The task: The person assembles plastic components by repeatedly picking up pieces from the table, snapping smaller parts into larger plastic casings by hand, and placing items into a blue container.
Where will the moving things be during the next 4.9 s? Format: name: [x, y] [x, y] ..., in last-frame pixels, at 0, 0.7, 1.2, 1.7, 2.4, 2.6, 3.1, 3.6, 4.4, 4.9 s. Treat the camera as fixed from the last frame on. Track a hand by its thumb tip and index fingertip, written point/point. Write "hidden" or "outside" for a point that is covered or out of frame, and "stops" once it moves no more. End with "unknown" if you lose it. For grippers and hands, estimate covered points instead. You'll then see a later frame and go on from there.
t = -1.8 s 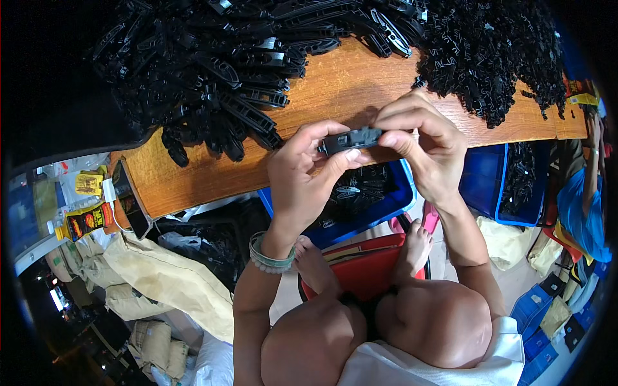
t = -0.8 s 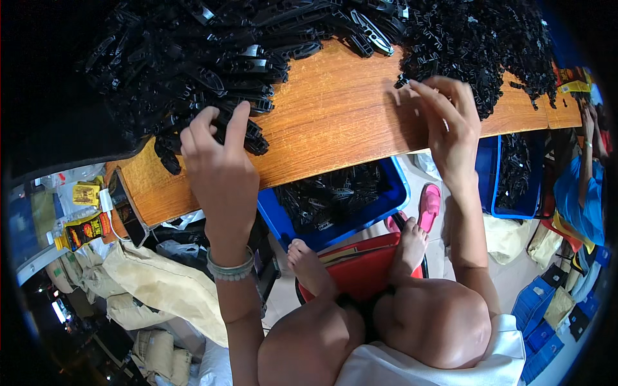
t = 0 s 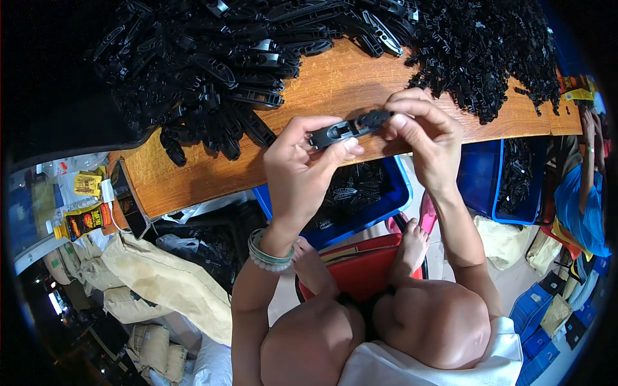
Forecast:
black plastic casing: [338, 133] [352, 154] hidden hidden hidden hidden hidden hidden hidden hidden
black plastic casing: [255, 126] [255, 126] [255, 126] [255, 126] [255, 126] [255, 126] [265, 132] [323, 157] [335, 170] hidden
small black plastic clip: hidden hidden hidden hidden hidden hidden [376, 104] [345, 151] hidden hidden
left hand: [347, 142]/[338, 120] [360, 163]/[354, 142] [439, 150]/[458, 120] [430, 121]/[444, 94] [360, 137]/[350, 96] [258, 143]/[256, 122] [268, 149]/[269, 130] [324, 166]/[318, 140] [335, 181]/[332, 158] [264, 108]/[267, 92]
right hand: [391, 117]/[383, 104] [373, 159]/[371, 135] [508, 99]/[508, 80] [465, 83]/[467, 59] [395, 105]/[398, 92] [399, 103]/[400, 92] [391, 119]/[390, 110] [369, 155]/[361, 146] [359, 182]/[359, 154] [389, 83]/[389, 70]

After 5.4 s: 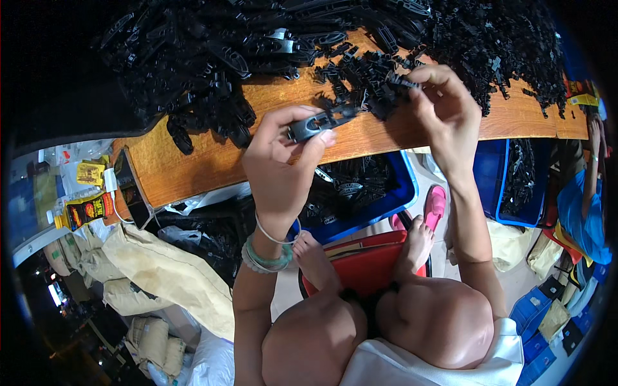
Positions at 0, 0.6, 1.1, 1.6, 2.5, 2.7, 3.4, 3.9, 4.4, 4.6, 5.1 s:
black plastic casing: [322, 123] [335, 139] [343, 180] hidden hidden hidden hidden hidden hidden hidden hidden
small black plastic clip: [406, 82] [352, 126] hidden hidden hidden hidden hidden hidden hidden hidden hidden
black plastic casing: hidden hidden hidden [215, 118] [326, 138] [346, 139] [350, 162] hidden hidden hidden hidden
black plastic casing: hidden hidden hidden hidden hidden hidden hidden hidden [269, 94] [255, 111] [369, 82]
left hand: [320, 130]/[307, 113] [346, 148]/[334, 127] [328, 174]/[321, 148] [216, 124]/[202, 116] [325, 150]/[319, 129] [345, 151]/[339, 130] [347, 172]/[349, 148] [272, 103]/[276, 84] [288, 106]/[262, 101] [275, 106]/[232, 89] [381, 94]/[364, 65]
right hand: [415, 86]/[411, 76] [373, 143]/[372, 119] [370, 182]/[369, 167] [400, 107]/[389, 85] [408, 97]/[400, 76] [408, 100]/[408, 80] [373, 169]/[371, 141] [392, 121]/[396, 109] [396, 117]/[398, 106] [401, 112]/[395, 98] [397, 112]/[394, 100]

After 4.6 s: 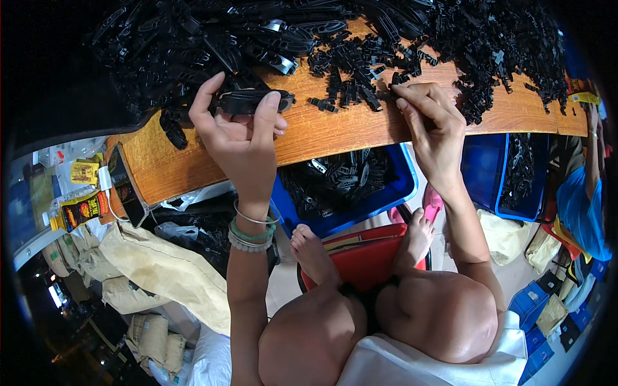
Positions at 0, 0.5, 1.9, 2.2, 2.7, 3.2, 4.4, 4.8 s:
black plastic casing: [253, 101] [372, 72] [347, 134] [347, 141] [347, 144] [348, 144] hidden hidden
small black plastic clip: [388, 95] [395, 92] hidden [374, 141] [369, 146] hidden hidden hidden
black plastic casing: hidden hidden [268, 58] [268, 58] [268, 58] [268, 58] [314, 99] [341, 129]
small black plastic clip: hidden hidden hidden hidden hidden hidden [395, 81] [361, 124]
left hand: [273, 96]/[228, 79] [384, 85]/[368, 55] [358, 143]/[352, 120] [362, 153]/[356, 126] [361, 156]/[355, 130] [353, 159]/[351, 136] [314, 110]/[308, 87] [350, 143]/[350, 114]
right hand: [404, 104]/[398, 89] [400, 103]/[397, 91] [381, 143]/[379, 122] [392, 140]/[396, 131] [391, 140]/[392, 138] [372, 154]/[378, 127] [410, 95]/[413, 83] [386, 138]/[379, 120]

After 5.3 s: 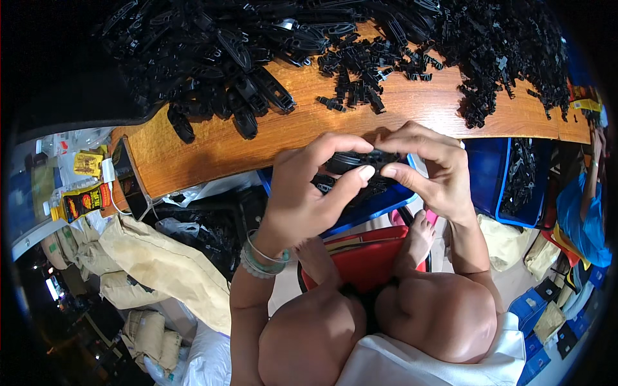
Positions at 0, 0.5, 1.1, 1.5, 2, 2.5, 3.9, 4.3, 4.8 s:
black plastic casing: [274, 91] [269, 87] [350, 127] [336, 137] [355, 145] hidden hidden hidden hidden
small black plastic clip: hidden [375, 100] [367, 119] [353, 131] hidden hidden hidden hidden hidden
black plastic casing: hidden hidden hidden [248, 95] [248, 95] [236, 96] [343, 138] hidden hidden
black plastic casing: hidden hidden [257, 80] [257, 80] [257, 80] [257, 80] [257, 80] [257, 80] [264, 66]
small black plastic clip: hidden hidden hidden [339, 112] [339, 112] [339, 112] [339, 112] [339, 112] [364, 94]
left hand: [357, 167]/[362, 149] [274, 108]/[286, 86] [362, 144]/[337, 93] [361, 147]/[349, 124] [348, 159]/[355, 136] [248, 88]/[226, 89] [342, 151]/[343, 131] [297, 111]/[277, 108] [276, 89]/[261, 91]
right hand: [385, 173]/[381, 150] [386, 112]/[393, 98] [380, 129]/[373, 111] [376, 146]/[374, 126] [375, 156]/[375, 130] [368, 112]/[375, 104] [366, 149]/[362, 121] [369, 158]/[362, 143] [375, 110]/[371, 101]

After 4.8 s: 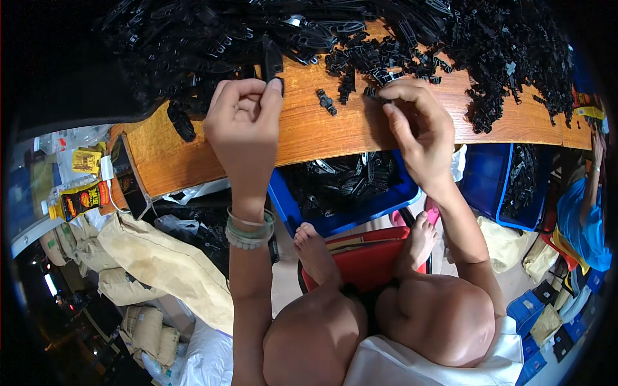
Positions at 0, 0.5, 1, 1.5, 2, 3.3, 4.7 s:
black plastic casing: [270, 62] [350, 138] [347, 147] hidden hidden hidden hidden
small black plastic clip: [375, 95] [368, 128] hidden hidden hidden hidden hidden
black plastic casing: hidden [250, 92] [250, 92] [248, 92] [264, 85] hidden hidden
small black plastic clip: [325, 101] [325, 101] [325, 101] [334, 102] [342, 102] hidden hidden
black plastic casing: [249, 117] [249, 117] [249, 117] hidden hidden [237, 107] [329, 134]
small black plastic clip: hidden hidden hidden hidden hidden [358, 72] [345, 123]
left hand: [282, 87]/[266, 88] [366, 150]/[359, 120] [347, 158]/[349, 136] [260, 99]/[243, 91] [274, 94]/[262, 80] [240, 125]/[219, 125] [331, 142]/[319, 117]
right hand: [383, 111]/[380, 101] [386, 122]/[379, 114] [368, 153]/[367, 129] [319, 109]/[317, 90] [358, 104]/[346, 86] [370, 94]/[360, 76] [360, 139]/[362, 115]

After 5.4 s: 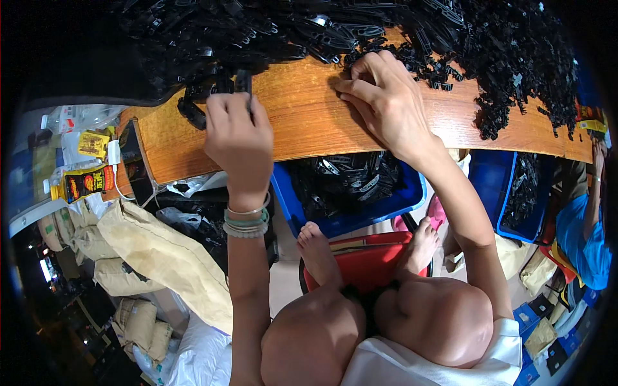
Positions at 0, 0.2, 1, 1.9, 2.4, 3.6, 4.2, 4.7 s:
black plastic casing: [242, 87] [271, 99] [363, 122] [340, 144] [361, 184] hidden hidden hidden
small black plastic clip: [343, 88] [362, 81] [369, 115] [364, 140] hidden hidden hidden hidden
black plastic casing: hidden [278, 71] [278, 71] [278, 71] [278, 71] [351, 132] hidden hidden
black plastic casing: hidden hidden [280, 49] [280, 49] [280, 49] [280, 49] [280, 49] [294, 66]
left hand: [255, 97]/[247, 98] [276, 114]/[267, 112] [355, 147]/[343, 120] [357, 153]/[356, 130] [342, 164]/[354, 135] [361, 142]/[363, 118] [314, 99]/[321, 73] [295, 76]/[289, 60]
right hand: [349, 94]/[348, 85] [367, 87]/[368, 76] [387, 123]/[381, 104] [381, 143]/[381, 131] [386, 170]/[380, 155] [389, 134]/[386, 118] [387, 155]/[377, 138] [392, 76]/[399, 68]

